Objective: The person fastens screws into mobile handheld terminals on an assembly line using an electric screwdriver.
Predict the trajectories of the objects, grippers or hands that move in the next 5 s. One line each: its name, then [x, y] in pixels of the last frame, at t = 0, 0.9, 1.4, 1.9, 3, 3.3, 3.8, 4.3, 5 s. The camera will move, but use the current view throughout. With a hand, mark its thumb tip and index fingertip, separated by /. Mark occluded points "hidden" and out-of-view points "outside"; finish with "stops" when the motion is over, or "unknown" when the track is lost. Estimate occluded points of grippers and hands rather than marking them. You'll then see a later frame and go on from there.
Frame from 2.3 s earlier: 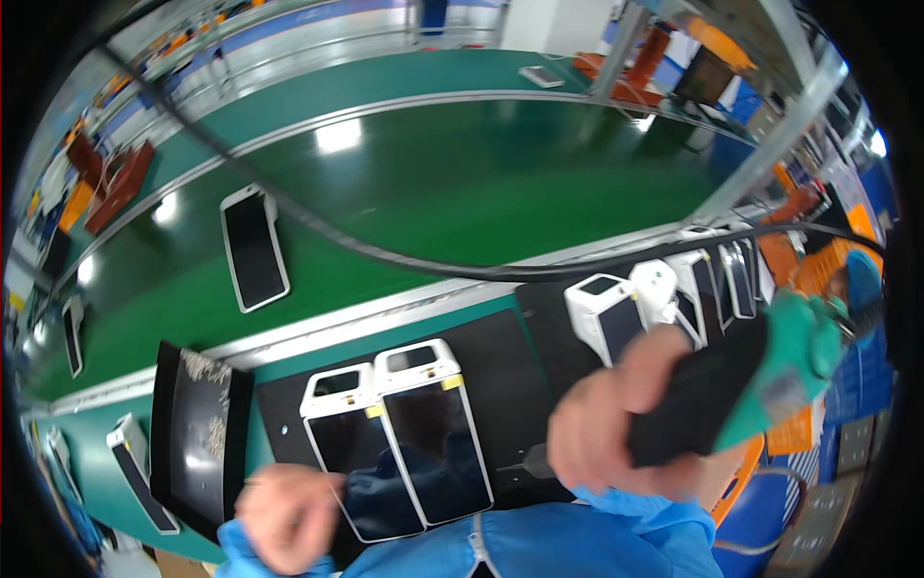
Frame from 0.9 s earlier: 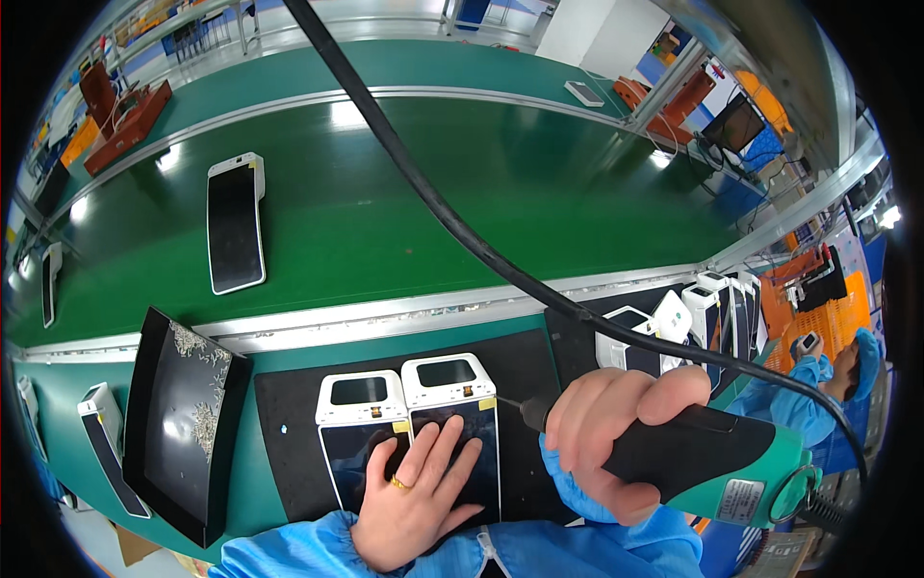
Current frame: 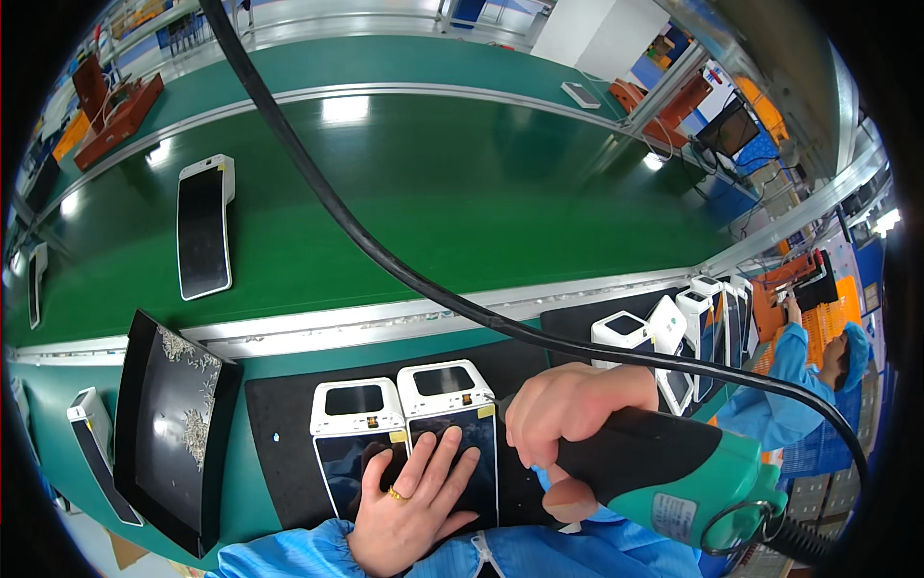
green and black electric screwdriver: [664, 471] [729, 466] [729, 469] [712, 524] [691, 540] [665, 512] [646, 489] [638, 482] [711, 490]
left hand: [469, 511]/[469, 459] [204, 419]/[204, 394] [165, 400]/[168, 395] [444, 520]/[437, 511] [462, 496]/[454, 464] [457, 524]/[451, 478] [456, 524]/[449, 477] [455, 524]/[450, 477] [179, 417]/[175, 406]
right hand: [531, 513]/[574, 427] [698, 538]/[671, 400] [692, 548]/[665, 419] outside/[694, 505] outside/[618, 506] outside/[619, 443] [565, 566]/[596, 426] [527, 552]/[555, 436] [692, 560]/[698, 397]

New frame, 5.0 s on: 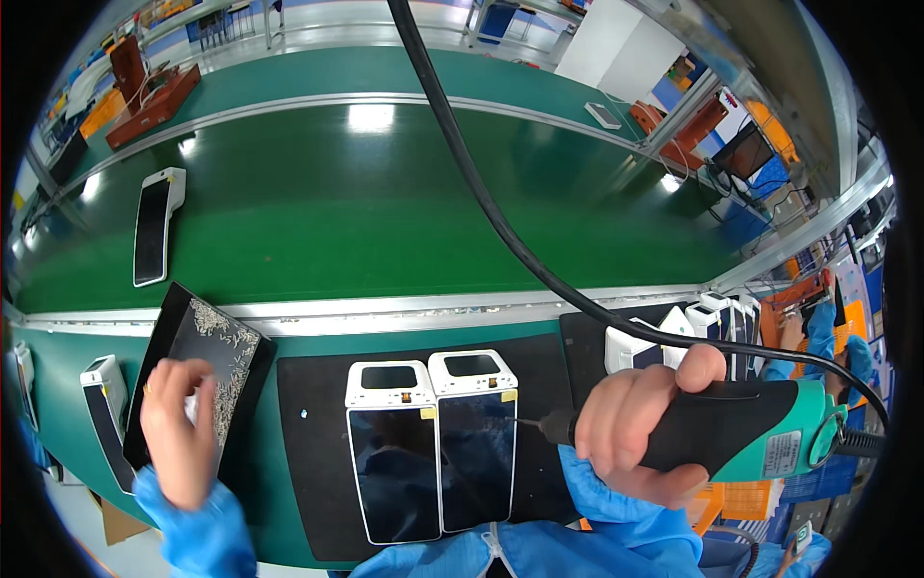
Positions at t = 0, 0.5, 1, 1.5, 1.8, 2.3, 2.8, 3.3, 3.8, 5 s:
green and black electric screwdriver: [707, 429] [701, 415] [692, 473] [681, 468] [678, 484] [625, 458] [594, 443] [576, 432] [631, 386] [755, 409]
white handheld terminal: [475, 438] [475, 438] [475, 438] [475, 438] [475, 438] [475, 438] [475, 438] [475, 438] hidden [321, 166]
left hand: [204, 390]/[202, 378] [226, 380]/[221, 377] [436, 501]/[423, 491] [448, 504]/[438, 492] [458, 492]/[451, 473] [461, 500]/[452, 452] [455, 499]/[451, 449] [450, 500]/[448, 457] [462, 519]/[498, 478] [368, 227]/[367, 196]
right hand: [698, 495]/[689, 353] [699, 480]/[668, 362] [726, 543]/[692, 444] [699, 557]/[652, 456] [621, 562]/[605, 484] [547, 543]/[573, 398] [507, 522]/[539, 388] [423, 458]/[468, 390] [559, 423]/[584, 342] [747, 438]/[728, 350]

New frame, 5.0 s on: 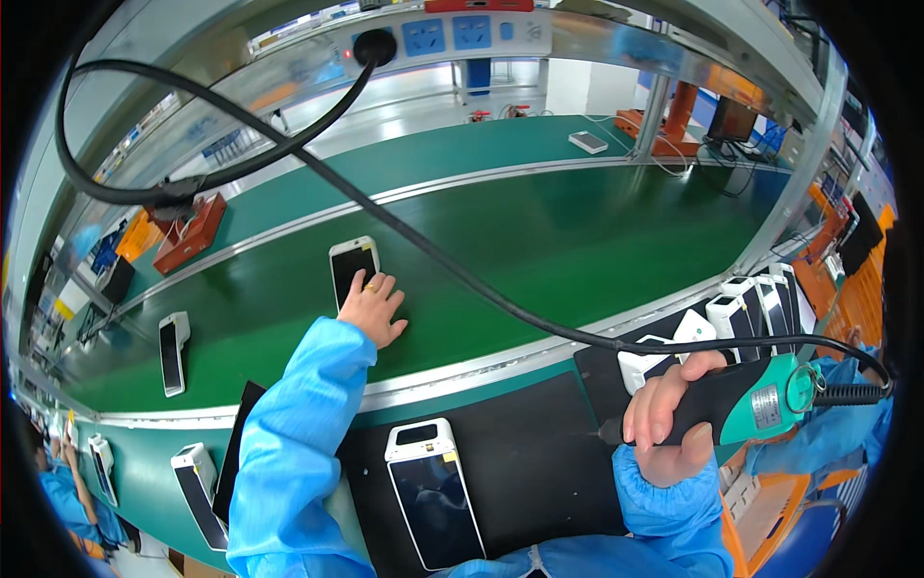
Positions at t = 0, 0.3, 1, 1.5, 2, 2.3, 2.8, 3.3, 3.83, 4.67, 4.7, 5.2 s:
green and black electric screwdriver: [722, 406] [628, 402] [577, 406] [570, 470] [550, 481] [524, 482] [519, 461] [482, 466] [464, 478] [530, 467] [533, 465] [521, 467]
white handheld terminal: [355, 275] [246, 343] stops
left hand: [405, 315]/[399, 290] [282, 398]/[277, 398] [289, 468]/[286, 468] [464, 524]/[454, 516] [471, 525]/[462, 513] [484, 523]/[472, 515] [466, 518]/[446, 482] [478, 530]/[462, 491] [480, 529]/[464, 491] [316, 461]/[312, 449] stops
right hand: [707, 437]/[689, 355] [647, 434]/[558, 399] [564, 454]/[507, 404] [594, 534]/[533, 428] [568, 544]/[522, 450] [474, 562]/[460, 464] [510, 519]/[512, 392] [465, 533]/[442, 424] [426, 521]/[421, 451] [522, 521]/[507, 410] [520, 517]/[505, 407] [500, 526]/[494, 427]

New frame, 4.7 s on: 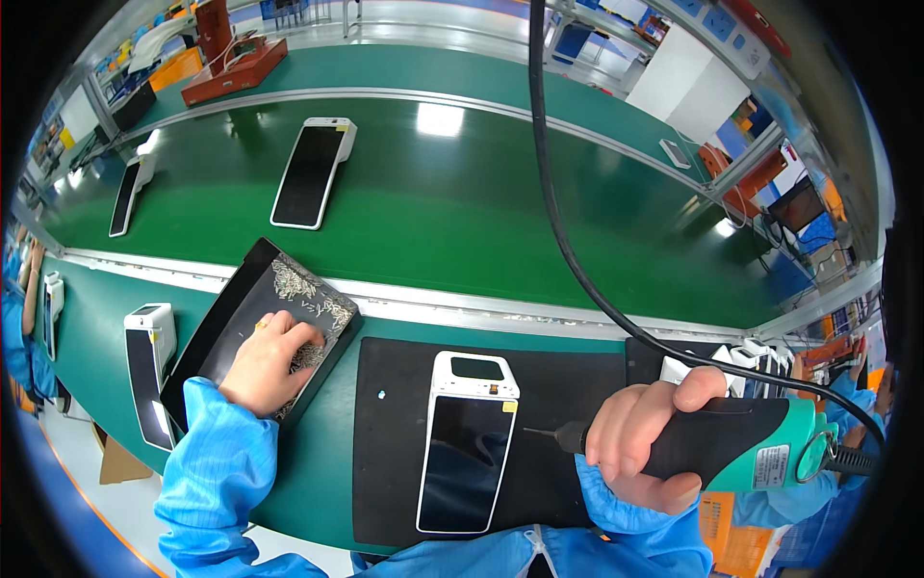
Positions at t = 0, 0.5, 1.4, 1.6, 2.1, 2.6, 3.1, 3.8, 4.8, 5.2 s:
green and black electric screwdriver: [715, 444] [716, 443] [713, 440] [653, 450] [381, 485] [370, 490] [513, 525] [677, 500] [679, 447] [655, 433]
left hand: [309, 365]/[310, 349] [307, 357]/[308, 349] [319, 376]/[324, 372] [330, 416]/[335, 408] [327, 515]/[321, 505] [341, 524]/[339, 506] [375, 511]/[375, 503] [439, 491]/[448, 477] [485, 455]/[485, 417] [461, 480]/[463, 433]
right hand: [670, 502]/[699, 375] [672, 511]/[683, 395] [685, 508]/[694, 394] [659, 515]/[627, 412] [314, 531]/[304, 467] [308, 532]/[302, 456] outside/[448, 447] outside/[617, 479] [613, 542]/[619, 397] [588, 506]/[624, 367]

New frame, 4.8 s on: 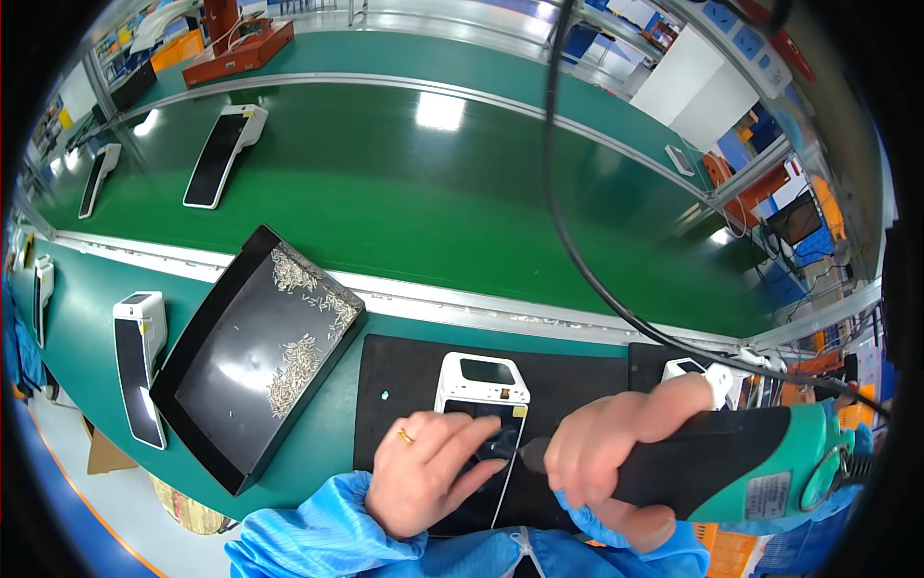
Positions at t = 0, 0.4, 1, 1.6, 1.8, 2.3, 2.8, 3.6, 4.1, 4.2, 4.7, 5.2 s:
green and black electric screwdriver: [707, 462] [686, 451] [674, 458] [648, 461] [636, 425] [733, 474] [721, 461] [717, 475] [703, 480] [702, 482] [678, 485] [650, 465]
left hand: [492, 461]/[494, 424] [465, 485]/[469, 439] [472, 489]/[469, 432] [470, 489]/[469, 435] [469, 486]/[471, 432] [281, 368]/[278, 343] [311, 344]/[306, 342] [466, 487]/[460, 476] [470, 488]/[467, 477] [472, 490]/[471, 478] [487, 481]/[484, 458] [459, 492]/[459, 439]
right hand: [642, 553]/[651, 414] [616, 519]/[653, 383] [595, 536]/[635, 401] [493, 497]/[514, 418] [496, 458]/[553, 371] [707, 541]/[719, 381] [636, 542]/[692, 409] [727, 549]/[719, 440] [691, 568]/[672, 461] [685, 569]/[664, 455] [601, 569]/[603, 434] [568, 542]/[600, 394]

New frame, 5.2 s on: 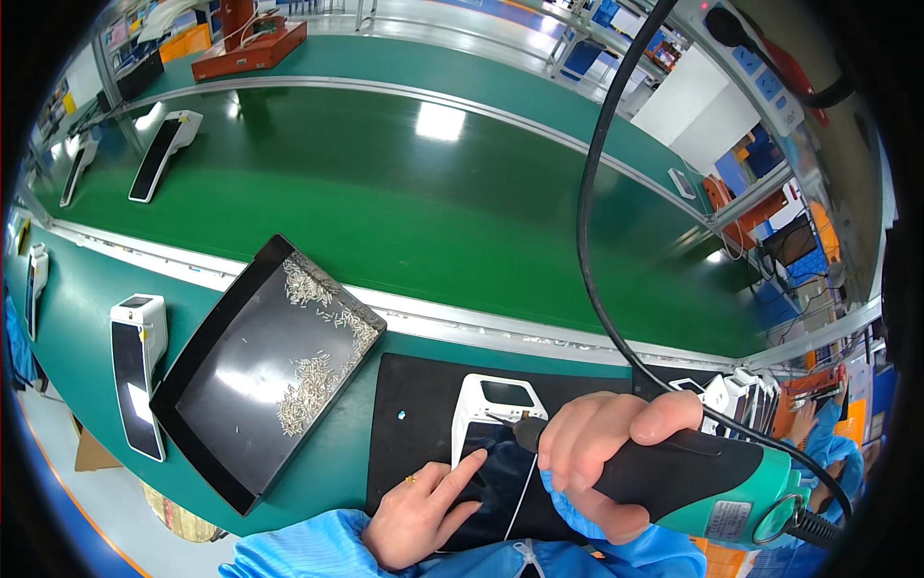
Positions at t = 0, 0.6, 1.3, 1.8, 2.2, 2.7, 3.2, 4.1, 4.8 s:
green and black electric screwdriver: [686, 480] [665, 481] [682, 432] [641, 350] [571, 364] [594, 403] [594, 403] [594, 403] [585, 373]
white handheld terminal: [494, 458] [494, 458] [494, 458] [456, 337] [395, 200] [367, 195] stops
white handheld terminal: [688, 432] [688, 432] [688, 432] [688, 432] [688, 432] [688, 432] [668, 439] [455, 472] [476, 464]
white handheld terminal: hidden hidden hidden [724, 430] [724, 430] [716, 421] [754, 423] [535, 448] [546, 451]
left hand: [476, 509]/[480, 457] [482, 510]/[481, 456] [482, 501]/[483, 445] [431, 326]/[425, 276] [382, 193]/[373, 168] [575, 438]/[580, 420] [662, 443]/[649, 441] [420, 490]/[422, 466] [440, 485]/[444, 464]
right hand: [618, 553]/[649, 420] [548, 545]/[600, 436] [548, 466]/[586, 369] [623, 380]/[638, 333] [564, 388]/[582, 348] [707, 418]/[731, 394] [744, 426]/[778, 397] [572, 412]/[523, 394] [596, 420]/[610, 370]

